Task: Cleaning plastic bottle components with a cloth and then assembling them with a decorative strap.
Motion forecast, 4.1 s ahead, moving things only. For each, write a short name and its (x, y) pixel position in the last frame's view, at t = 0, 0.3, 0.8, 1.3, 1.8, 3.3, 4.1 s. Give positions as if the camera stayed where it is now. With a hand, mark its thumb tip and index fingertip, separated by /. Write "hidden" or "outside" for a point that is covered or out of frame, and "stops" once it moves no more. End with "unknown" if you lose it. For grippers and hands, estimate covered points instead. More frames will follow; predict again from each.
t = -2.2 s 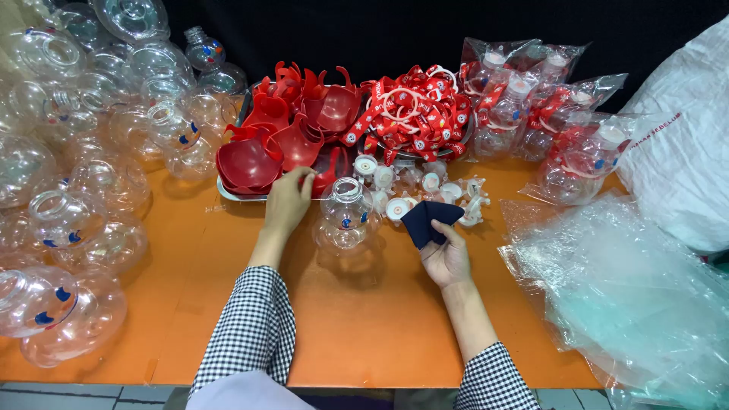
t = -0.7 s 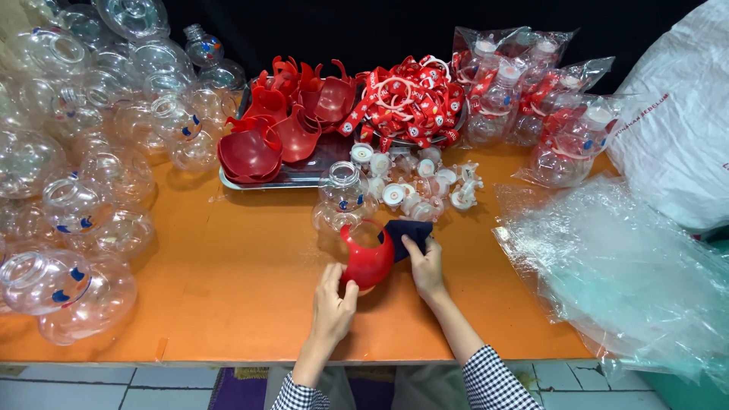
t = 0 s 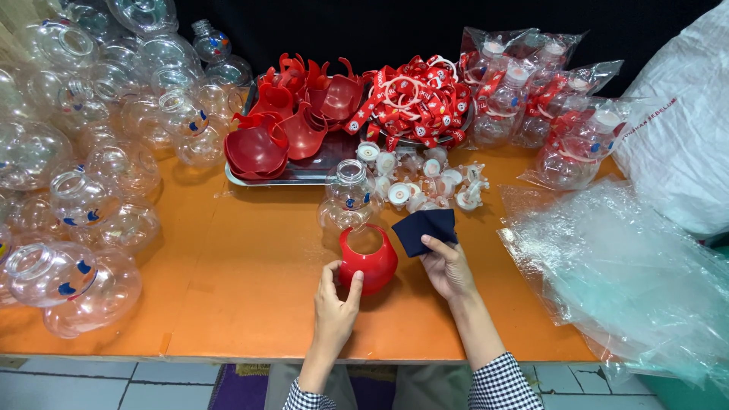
red plastic bottle shell: (370, 262) (354, 261) (323, 257) (317, 263) stops
navy blue cloth: (424, 230) (430, 238) (416, 247) (398, 268) (389, 285) (387, 266) (384, 277)
left hand: (358, 275)/(346, 266) (342, 277)/(330, 266) (318, 274)/(281, 264) (391, 274)/(382, 251) (371, 287)/(376, 276) (371, 286)/(376, 274) (368, 278)/(369, 263)
right hand: (423, 238)/(428, 219) (429, 233)/(429, 219) (412, 248)/(417, 235) (394, 268)/(394, 244) (390, 279)/(393, 249) (407, 249)/(398, 231) (393, 277)/(383, 260)

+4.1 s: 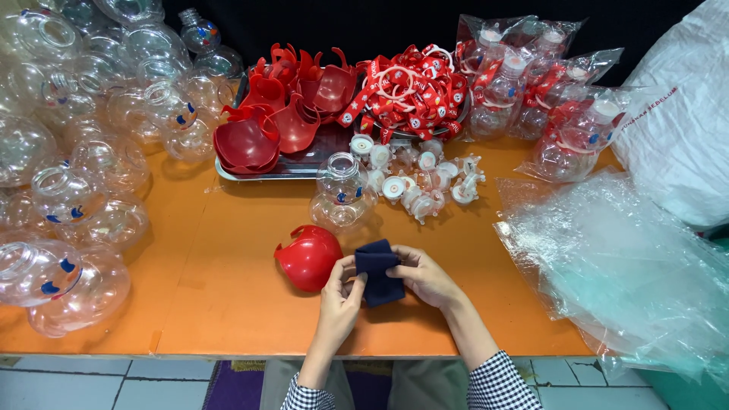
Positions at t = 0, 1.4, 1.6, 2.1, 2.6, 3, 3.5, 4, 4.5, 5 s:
red plastic bottle shell: (309, 257) (316, 254) (321, 260) (362, 266) (371, 282) (368, 281) stops
navy blue cloth: (378, 272) (472, 229) (461, 232) (360, 298) (390, 267) (384, 265) (365, 248) (383, 261) (380, 264) (369, 244)
left hand: (362, 274)/(363, 258) (344, 276)/(288, 226) (342, 285)/(302, 233) (356, 297)/(342, 263) (379, 295)/(371, 269) (369, 281)/(372, 271) (369, 282)/(369, 268) stops
right hand: (387, 272)/(377, 254) (467, 225)/(477, 218) (458, 238)/(471, 218) (381, 309)/(350, 293) (402, 275)/(385, 254) (395, 273)/(379, 253) (381, 258)/(353, 239) (393, 269)/(375, 248) (391, 271)/(372, 251) (382, 252)/(356, 236)

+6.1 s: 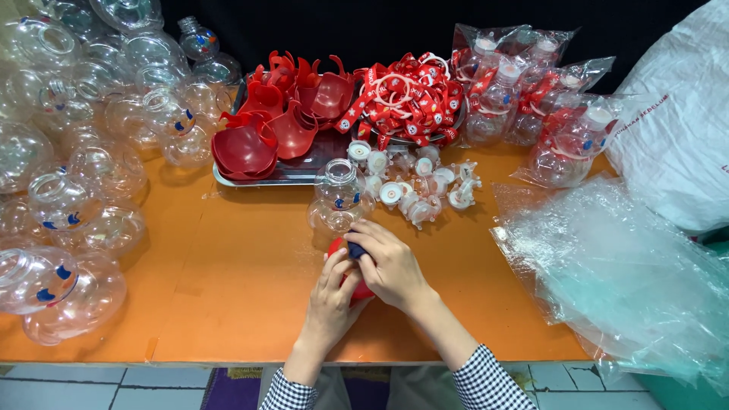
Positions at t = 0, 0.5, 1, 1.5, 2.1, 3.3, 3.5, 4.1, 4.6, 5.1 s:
red plastic bottle shell: (358, 282) (357, 280) (363, 282) (371, 268) (372, 275) (376, 285) (371, 286) (387, 270) (387, 270) (375, 267)
navy blue cloth: (357, 248) (366, 263) (383, 272) (371, 294) (390, 261) (395, 260) (386, 270) (369, 293) stops
left hand: (371, 289)/(362, 266) (362, 290)/(359, 265) (384, 304)/(356, 266) (352, 292)/(353, 256) (383, 293)/(365, 257) (395, 331)/(361, 252) (388, 321)/(360, 255) (376, 301)/(362, 263) (378, 304)/(361, 263) (367, 304)/(350, 260)
right hand: (364, 254)/(348, 238) (376, 272)/(360, 250) (396, 282)/(379, 260) (381, 318)/(355, 296) (401, 272)/(386, 247) (404, 271)/(390, 247) (399, 284)/(381, 255) (375, 323)/(356, 290) stops

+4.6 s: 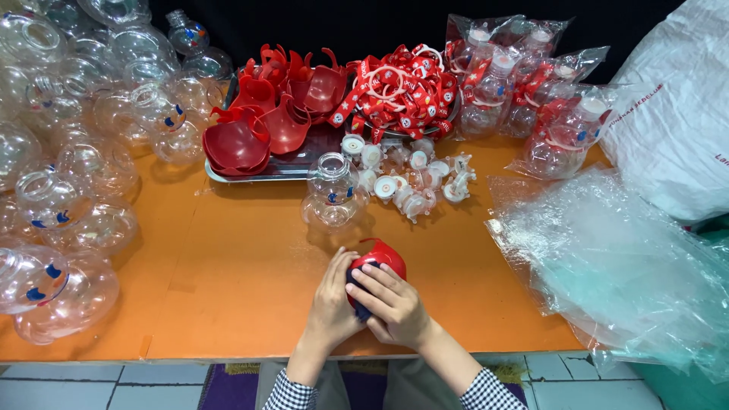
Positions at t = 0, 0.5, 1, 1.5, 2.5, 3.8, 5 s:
red plastic bottle shell: (380, 264) (369, 261) (362, 266) (355, 269) (362, 274) (366, 292) (359, 264)
navy blue cloth: (361, 289) (363, 292) (371, 287) (382, 268) (396, 265) (378, 268) (361, 289)
left hand: (372, 298)/(354, 257) (361, 298)/(344, 254) (369, 302)/(344, 254) (375, 299)/(330, 249) (384, 308)/(341, 250) (387, 315)/(362, 261) (361, 297)/(333, 253)
right hand: (368, 314)/(349, 287) (369, 318)/(351, 289) (368, 303)/(357, 286) (380, 281)/(374, 260) (394, 278)/(390, 253) (378, 281)/(367, 262) (368, 313)/(351, 294)

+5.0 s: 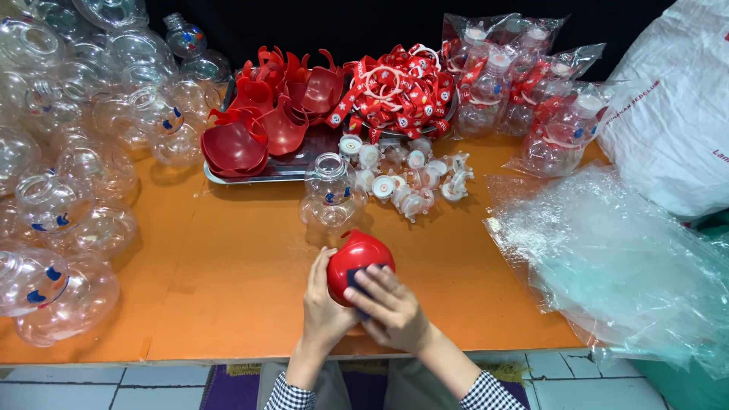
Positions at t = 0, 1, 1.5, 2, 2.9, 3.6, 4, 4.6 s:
red plastic bottle shell: (358, 263) (350, 263) (364, 285) (375, 285) (377, 289) (360, 277) (367, 275) (372, 273)
navy blue cloth: (360, 288) (374, 283) (375, 272) (383, 253) (384, 257) (370, 277) (382, 253) (392, 252)
left hand: (360, 296)/(332, 253) (367, 294)/(322, 249) (379, 294)/(361, 265) (384, 298)/(373, 271) (392, 302)/(373, 265) (370, 291)/(352, 257) (385, 299)/(353, 250) (389, 307)/(349, 254)
right hand: (367, 312)/(349, 293) (379, 312)/(362, 297) (376, 291)/(367, 272) (387, 264)/(376, 247) (391, 274)/(381, 257) (368, 300)/(363, 276) (370, 278)/(375, 249) (385, 264)/(384, 243)

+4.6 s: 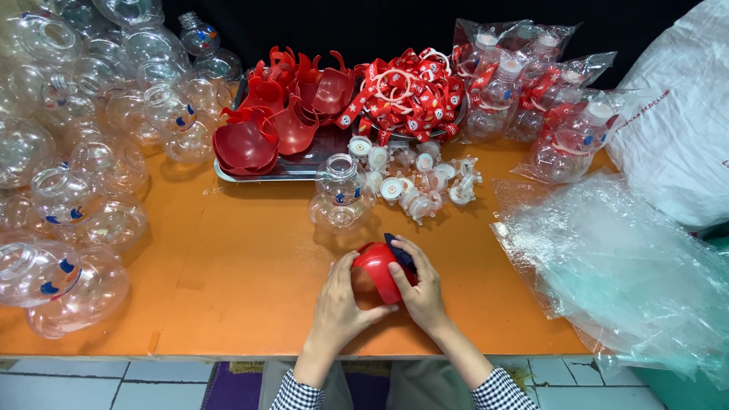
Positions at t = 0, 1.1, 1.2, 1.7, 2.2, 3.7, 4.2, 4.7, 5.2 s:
red plastic bottle shell: (379, 273) (383, 262) (380, 262) (377, 265) (373, 263) (375, 266) (380, 260) (379, 272) (394, 289)
navy blue cloth: (400, 253) (371, 280) (371, 279) (372, 283) (372, 284) (383, 281) (382, 275) (399, 262) (409, 259)
left hand: (395, 308)/(356, 254) (369, 292)/(363, 264) (373, 300)/(366, 265) (373, 306)/(354, 260) (370, 299)/(347, 258) (378, 303)/(354, 255) (388, 305)/(368, 271) (389, 301)/(372, 270) (399, 317)/(388, 284)
right hand: (392, 264)/(392, 243) (373, 311)/(359, 297) (377, 305)/(364, 292) (378, 314)/(362, 299) (374, 320)/(359, 302) (391, 313)/(372, 297) (385, 313)/(373, 291) (404, 282)/(396, 261) (411, 269)/(401, 248)

